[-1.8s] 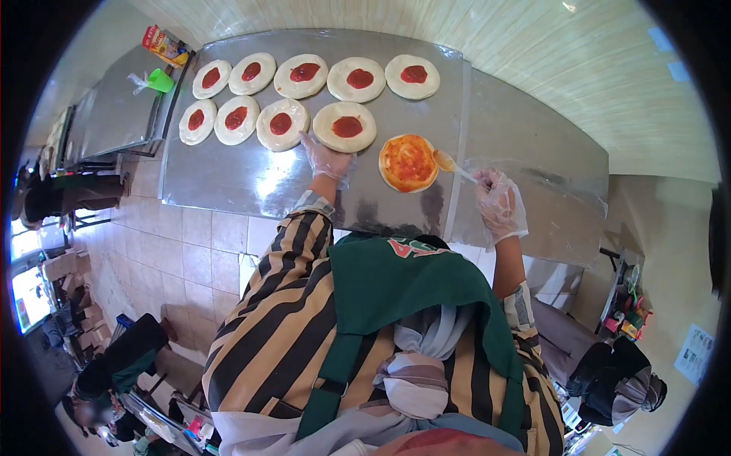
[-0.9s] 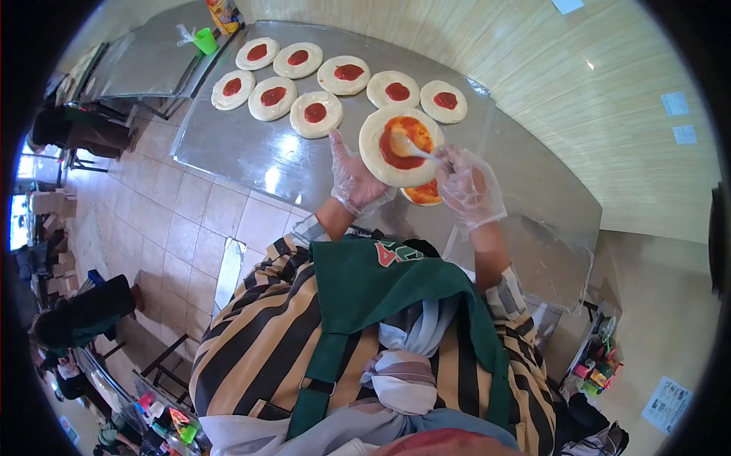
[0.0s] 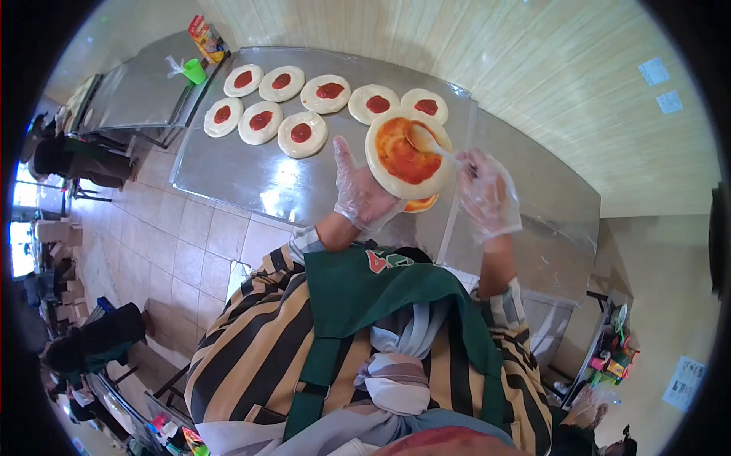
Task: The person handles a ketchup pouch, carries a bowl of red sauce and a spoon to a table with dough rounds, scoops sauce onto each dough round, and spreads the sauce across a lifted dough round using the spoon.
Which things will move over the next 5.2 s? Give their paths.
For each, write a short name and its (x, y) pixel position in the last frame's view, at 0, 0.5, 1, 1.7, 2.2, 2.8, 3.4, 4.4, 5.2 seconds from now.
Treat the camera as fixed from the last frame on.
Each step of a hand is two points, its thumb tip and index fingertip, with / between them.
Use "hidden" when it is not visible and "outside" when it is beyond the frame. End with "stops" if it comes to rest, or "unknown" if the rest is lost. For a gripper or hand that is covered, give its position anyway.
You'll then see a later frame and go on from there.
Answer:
white plastic spoon: (437, 148) (442, 158) (493, 164) (508, 201) (454, 195) (495, 177) (459, 176) (383, 167) (413, 133)
dough round with red sauce: (409, 153) (414, 149) (428, 160) (454, 182) hidden hidden (414, 183) (381, 190) (376, 178)
left hand: (329, 141)/(405, 133) (331, 138)/(406, 127) (378, 151)/(412, 132) (408, 149)/(442, 149) unknown
right hand: (468, 168)/(461, 159) (478, 174)/(472, 162) (490, 192)/(501, 173) (517, 222)/(516, 217) (494, 218)/(487, 205) (528, 205)/(525, 193) (497, 183)/(488, 174) (435, 163)/(422, 161) (459, 139)/(449, 132)

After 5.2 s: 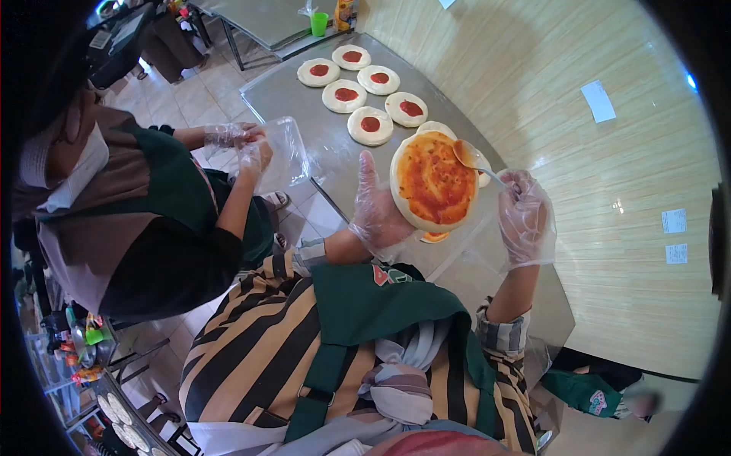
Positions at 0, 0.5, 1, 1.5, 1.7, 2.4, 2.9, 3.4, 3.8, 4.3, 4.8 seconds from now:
white plastic spoon: (480, 165) (480, 170) (470, 201) (487, 188) (448, 196) (476, 208) (502, 195) (457, 193) (440, 199) (457, 193) (440, 185)
dough round with red sauce: (435, 180) (446, 179) (446, 173) (445, 176) (448, 176) (442, 176) (445, 186) (444, 186) (447, 200) (452, 219) (426, 177)
left hand: (357, 154)/(434, 155) (365, 151)/(441, 151) (367, 146)/(440, 150) (366, 149)/(435, 151) (370, 147)/(441, 152) (365, 150)/(434, 152) (367, 152)/(437, 159) (365, 155)/(436, 162) (371, 163)/(446, 173) (383, 177)/(449, 192) (371, 135)/(426, 159)
right hand: (509, 187)/(505, 179) (511, 195)/(506, 187) (508, 214)/(502, 205) (514, 211)/(509, 201) (489, 213)/(482, 204) (511, 233)/(506, 222) (529, 215)/(525, 207) (499, 211)/(492, 203) (482, 210)/(475, 204) (487, 215)/(483, 207) (463, 205)/(463, 197)

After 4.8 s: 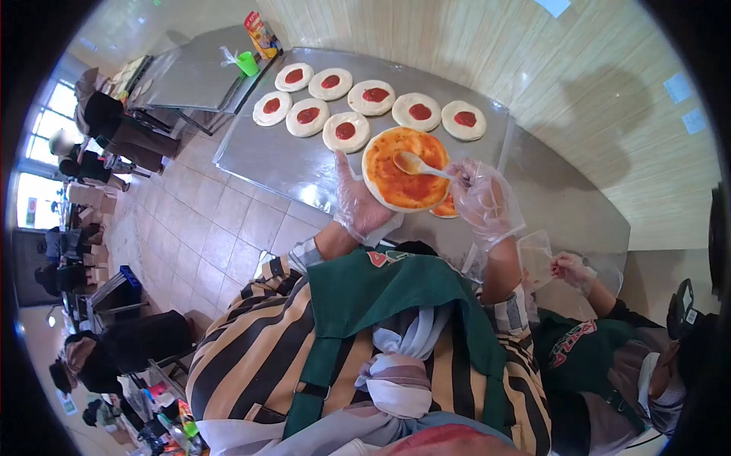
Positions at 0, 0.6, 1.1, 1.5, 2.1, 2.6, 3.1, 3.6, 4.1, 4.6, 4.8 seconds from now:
white plastic spoon: (426, 169) (409, 170) (417, 152) (412, 140) (357, 121) (340, 105) (337, 107) (339, 131) (305, 144) (302, 118) (287, 119)
dough round with red sauce: (407, 169) (382, 153) (382, 145) stops
dough round with red sauce: (346, 132) (346, 132) (346, 132) (343, 128) (340, 124) (325, 114) (316, 126) (305, 142) (292, 164) (268, 136) (266, 119)
left hand: (334, 154)/(400, 147) (350, 143)/(392, 151) (307, 141)/(324, 157) (308, 126)/(340, 125) (295, 122)/(336, 117) (277, 107)/(329, 102) unknown
right hand: (459, 177)/(455, 170) (427, 188)/(426, 182) (432, 166)/(432, 162) (426, 154)/(427, 151) (374, 128)/(372, 124) (361, 111)/(360, 107) (362, 112)/(357, 105) (370, 138)/(364, 129) (336, 162)/(329, 152) (332, 139)/(330, 127) (313, 135)/(309, 123)

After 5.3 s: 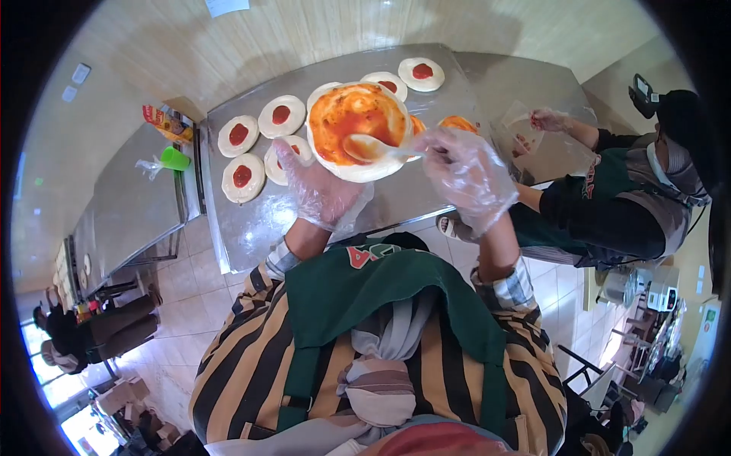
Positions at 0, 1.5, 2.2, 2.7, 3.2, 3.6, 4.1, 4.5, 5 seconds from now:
white plastic spoon: (387, 149) (404, 116) (385, 130) (336, 146) (381, 139) (396, 103) (380, 106) (332, 94) (314, 135)
dough round with red sauce: (360, 130) (355, 124) (347, 117) (345, 119) (342, 122) (340, 123) (344, 133) (339, 134) (332, 135)
left hand: (269, 144)/(345, 112) (264, 136)/(341, 104) (260, 126)/(334, 95) unknown
right hand: (430, 156)/(423, 146) (449, 134)/(443, 123) (442, 144)/(429, 132) (396, 156)/(386, 144) (430, 150)/(416, 141) (448, 115)/(436, 104) (446, 98)/(430, 90) (396, 86)/(384, 79) (372, 126)/(358, 118)

